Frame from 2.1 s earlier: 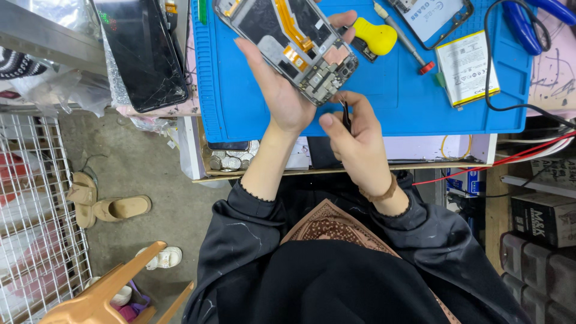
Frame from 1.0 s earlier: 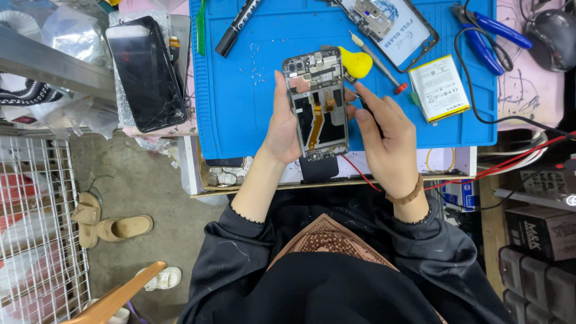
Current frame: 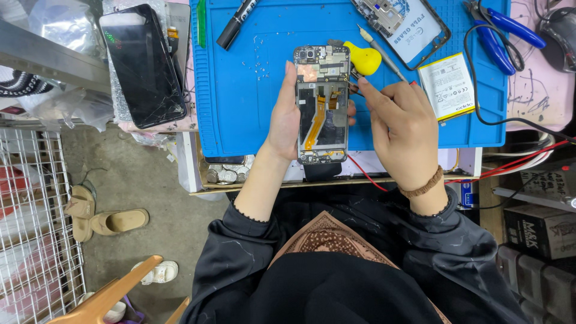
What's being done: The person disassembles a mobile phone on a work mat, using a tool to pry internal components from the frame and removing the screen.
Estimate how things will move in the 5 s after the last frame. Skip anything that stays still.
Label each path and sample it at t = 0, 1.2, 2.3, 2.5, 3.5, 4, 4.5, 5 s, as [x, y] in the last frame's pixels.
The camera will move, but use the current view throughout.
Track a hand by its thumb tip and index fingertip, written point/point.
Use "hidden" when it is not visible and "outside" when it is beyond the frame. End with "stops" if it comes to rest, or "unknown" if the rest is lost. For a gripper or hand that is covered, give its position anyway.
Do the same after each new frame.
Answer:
phone midframe with orange flex cable: [322, 104] [322, 100] [321, 99] [321, 98] [323, 100] [319, 102] [316, 103] [311, 106]
phone motherboard: [322, 65] [320, 61] [318, 58] [319, 57] [326, 62] [365, 60] [398, 75] [392, 76]
black tweezers: [358, 88] [379, 97] [353, 76] [352, 75] [384, 68] [423, 56] [439, 96] [436, 96]
left hand: [284, 64]/[347, 73] [283, 61]/[350, 73] [280, 60]/[344, 69] [281, 61]/[340, 62] [285, 57]/[349, 63] [274, 61]/[338, 58] [311, 75]/[276, 37] [371, 121]/[370, 95]
right hand: [377, 109]/[360, 82] [372, 106]/[359, 74] [363, 108]/[353, 74] [364, 106]/[356, 72] [359, 58]/[360, 60] [398, 57]/[400, 57] [413, 97]/[423, 100] [411, 97]/[417, 100]

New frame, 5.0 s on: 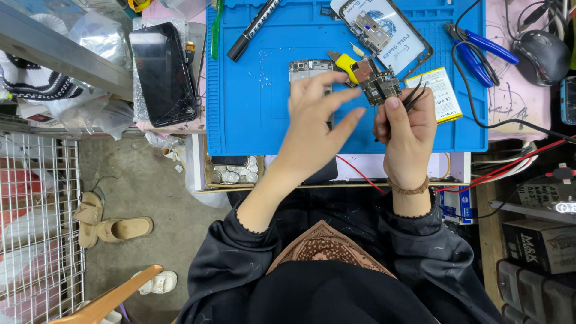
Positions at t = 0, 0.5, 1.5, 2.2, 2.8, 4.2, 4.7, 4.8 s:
phone midframe with orange flex cable: [311, 99] [311, 99] [311, 99] [304, 103] [303, 95] [303, 84] [300, 89] [297, 90]
phone motherboard: [376, 81] [385, 85] [358, 101] [356, 107] [347, 106] stops
black tweezers: [414, 97] [414, 108] [384, 111] [369, 103] [342, 92] [368, 99] stops
left hand: [359, 118]/[358, 96] [369, 122]/[367, 120] [290, 101]/[274, 75] [286, 95]/[273, 75] [285, 91]/[269, 72] [281, 86]/[243, 50] [295, 91]/[259, 53] [318, 112]/[265, 50]
right hand: [393, 98]/[398, 102] [396, 103]/[405, 105] [374, 105]/[384, 90] [372, 109]/[375, 90] [360, 102]/[352, 88] [335, 90]/[330, 67] [320, 106]/[336, 72] [314, 107]/[332, 73]

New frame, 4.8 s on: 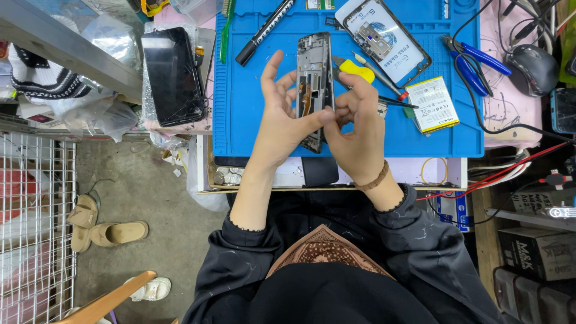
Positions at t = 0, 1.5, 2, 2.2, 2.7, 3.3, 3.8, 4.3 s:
phone midframe with orange flex cable: [313, 92] [293, 108] [295, 91] [302, 90] [293, 92] [299, 93] stops
black phone screen panel: [329, 90] [368, 88] [486, 47] [473, 39] [404, 13] [418, 32] [417, 31] [440, 16]
left hand: [330, 115]/[280, 53] [286, 124]/[310, 81] [289, 102]/[309, 65] [291, 95]/[317, 60] [277, 99]/[312, 59] [287, 98]/[315, 62] stops
right hand: [326, 110]/[346, 78] [393, 105]/[391, 72] [498, 75]/[530, 38] [496, 61]/[522, 22] [415, 35]/[414, 19] [512, 43]/[537, 15] [433, 61]/[458, 13] [471, 33]/[468, 14]

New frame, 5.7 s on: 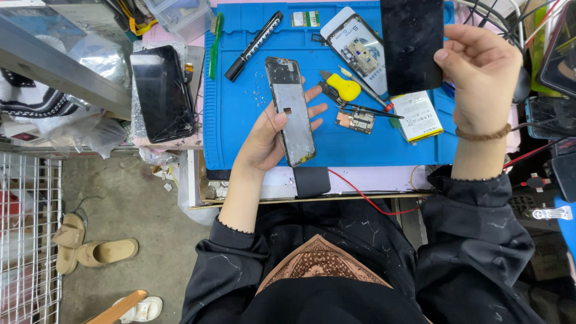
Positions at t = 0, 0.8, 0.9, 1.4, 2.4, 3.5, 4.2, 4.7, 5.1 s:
phone midframe with orange flex cable: [290, 111] [296, 113] [294, 107] [310, 117] [325, 133] [325, 120] stops
black phone screen panel: [412, 43] [400, 42] [400, 42] [400, 42] [400, 42] [400, 42] [439, 1] [416, 6] [397, 12]
white and yellow phone battery: [417, 115] [417, 115] [417, 115] [417, 115] [417, 115] [418, 102] [422, 110] stops
left hand: [281, 116]/[303, 82] [278, 124]/[309, 90] [288, 125]/[302, 83] [314, 148]/[295, 74] [304, 156]/[296, 97] [310, 145]/[300, 92] stops
right hand: [444, 59]/[451, 38] [343, 124]/[340, 107] [309, 160]/[314, 114] [326, 160]/[337, 105] [392, 123]/[392, 100] [415, 100]/[422, 83] [462, 27]/[459, 11] [458, 28]/[452, 19] [425, 42]/[419, 36]

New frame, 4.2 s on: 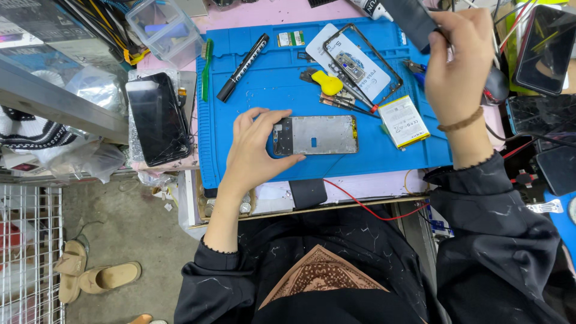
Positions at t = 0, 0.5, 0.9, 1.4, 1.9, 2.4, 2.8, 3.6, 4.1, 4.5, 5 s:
phone midframe with orange flex cable: [315, 135] [317, 134] [315, 134] [314, 134] [314, 135] [305, 129] [314, 126] [320, 129] [325, 134] [320, 138] [320, 138]
black phone screen panel: [412, 20] [392, 26] [375, 31] [383, 38] stops
left hand: [300, 159]/[289, 113] [302, 158]/[291, 112] [299, 159]/[288, 112] [300, 159]/[290, 116] [298, 163]/[288, 116] [293, 157]/[264, 114] [300, 158]/[267, 113] [305, 163]/[269, 98] [301, 161]/[274, 100] [303, 170]/[287, 107] [261, 121]/[262, 131]
right hand: [438, 41]/[433, 28] [435, 42]/[428, 34] [406, 55]/[399, 51] [365, 90]/[364, 78] [364, 84]/[363, 82] [379, 101]/[384, 103] [378, 102]/[382, 92] [349, 150]/[367, 100] [353, 158]/[367, 106] [351, 167]/[359, 106] [427, 169]/[436, 179]

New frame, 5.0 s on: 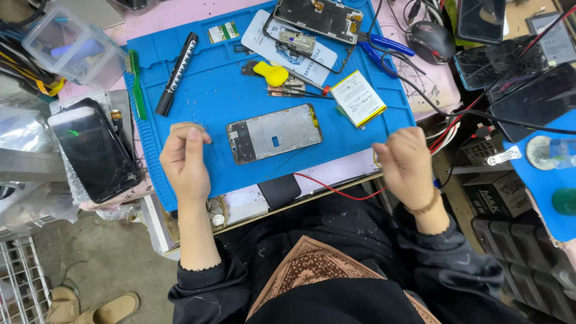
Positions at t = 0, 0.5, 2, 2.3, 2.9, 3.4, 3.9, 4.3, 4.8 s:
phone midframe with orange flex cable: [274, 133] [274, 133] [254, 129] [274, 130] [249, 115] [251, 119] [236, 120] [233, 118] [240, 117]
black tweezers: [301, 93] [301, 93] [301, 93] [301, 93] [301, 93] [301, 93] [301, 93] [288, 95] [297, 68]
black plastic phone bezel: [309, 40] [309, 40] [309, 40] [309, 40] [309, 40] [309, 40] [288, 51] [289, 47] [289, 47]
left hand: [198, 131]/[202, 141] [221, 139]/[212, 141] [247, 164]/[210, 121] [237, 152]/[229, 126] [224, 121]/[232, 104] [232, 120]/[236, 103] [217, 118]/[219, 100] [215, 121]/[219, 101] [215, 119]/[224, 102]
right hand: [374, 146]/[384, 153] [435, 164]/[436, 154] [313, 144]/[313, 97] [302, 140]/[300, 119] [325, 110]/[327, 99] [310, 59]/[299, 54] [295, 55]/[300, 40] [293, 103]/[296, 91] [297, 75]/[304, 67]

